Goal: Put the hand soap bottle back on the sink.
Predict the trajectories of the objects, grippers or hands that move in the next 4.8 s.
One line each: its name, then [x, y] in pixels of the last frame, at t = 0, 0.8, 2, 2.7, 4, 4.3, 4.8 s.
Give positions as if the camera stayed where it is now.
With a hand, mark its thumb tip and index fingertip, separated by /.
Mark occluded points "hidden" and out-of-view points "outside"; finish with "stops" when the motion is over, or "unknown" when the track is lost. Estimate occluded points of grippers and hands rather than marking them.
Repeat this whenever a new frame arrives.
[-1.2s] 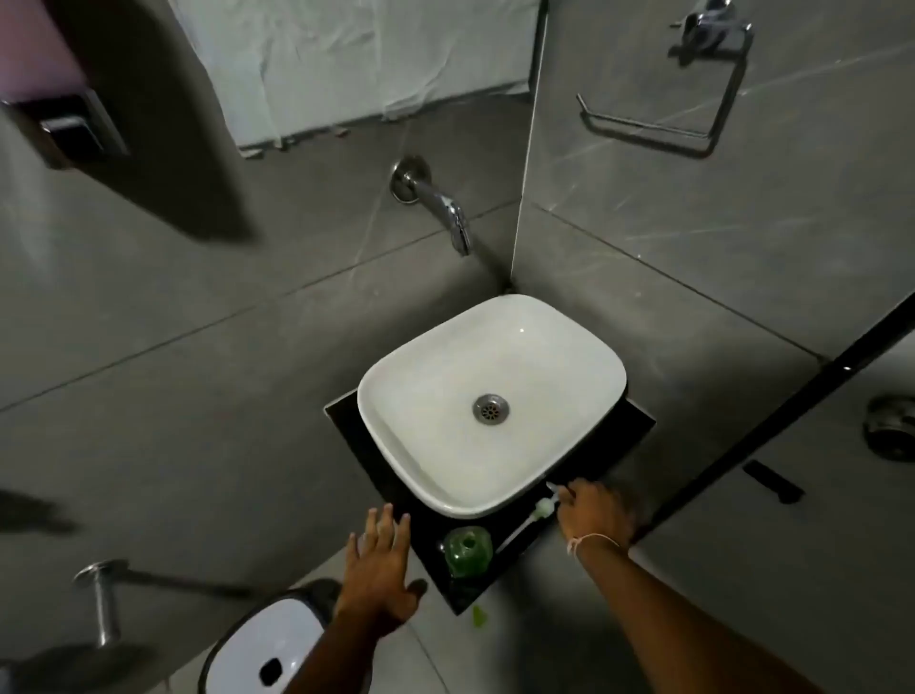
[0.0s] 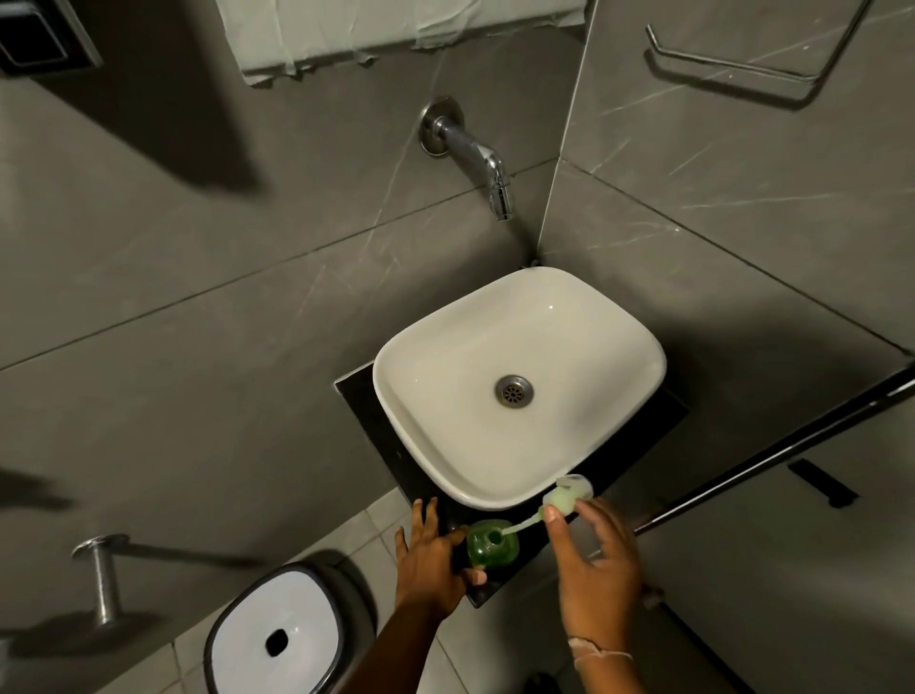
white soap pump with tube: [563, 498] [491, 528] [499, 536] stops
left hand: [483, 574]/[472, 527] [474, 569]/[469, 532] stops
right hand: [545, 519]/[563, 505] [476, 556]/[500, 519] [465, 547]/[506, 540] [467, 549]/[506, 543] [476, 553]/[493, 522] [472, 549]/[499, 538] [474, 551]/[509, 548]

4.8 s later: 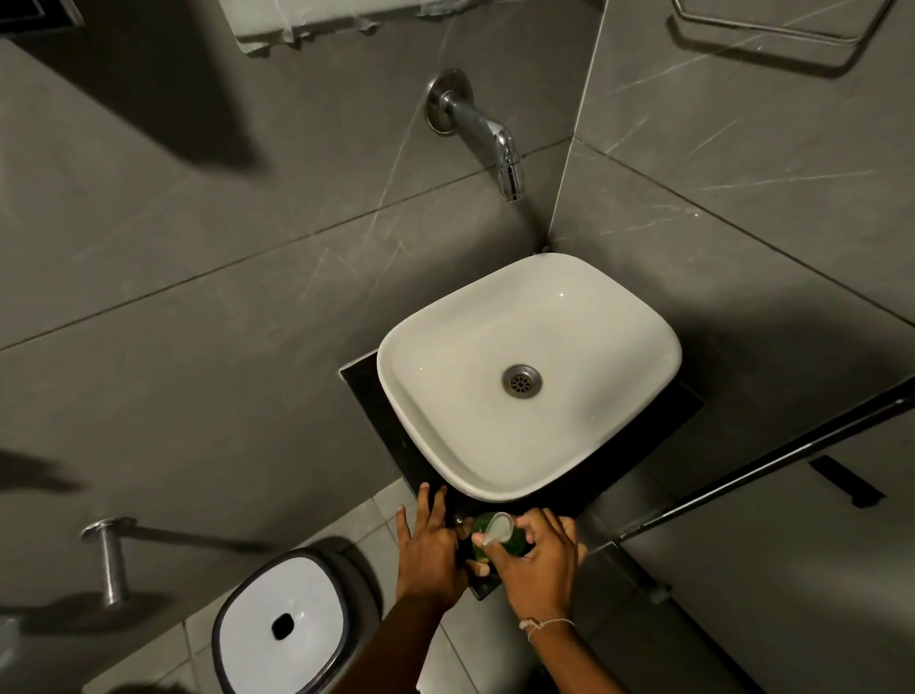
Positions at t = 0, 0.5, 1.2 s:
right hand: [477, 543]/[513, 541] [465, 543]/[501, 513] [495, 554]/[497, 501]

